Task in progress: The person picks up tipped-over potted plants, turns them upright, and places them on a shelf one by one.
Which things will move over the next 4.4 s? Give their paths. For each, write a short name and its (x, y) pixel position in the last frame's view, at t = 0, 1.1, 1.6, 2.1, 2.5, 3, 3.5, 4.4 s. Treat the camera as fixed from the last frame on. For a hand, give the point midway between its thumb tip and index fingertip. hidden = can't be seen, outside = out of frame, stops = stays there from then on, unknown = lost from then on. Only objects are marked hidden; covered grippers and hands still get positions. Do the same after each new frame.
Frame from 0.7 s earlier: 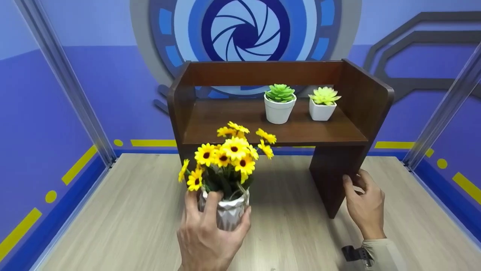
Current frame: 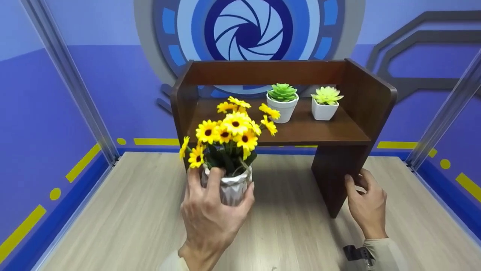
yellow sunflowers in a white pot: (227, 157) (234, 125) (231, 108) (226, 92) (226, 84) (226, 74) (225, 74) (225, 80)
left hand: (242, 183) (250, 152) (248, 135) (241, 117) (241, 107) (240, 95) (240, 94) (239, 99)

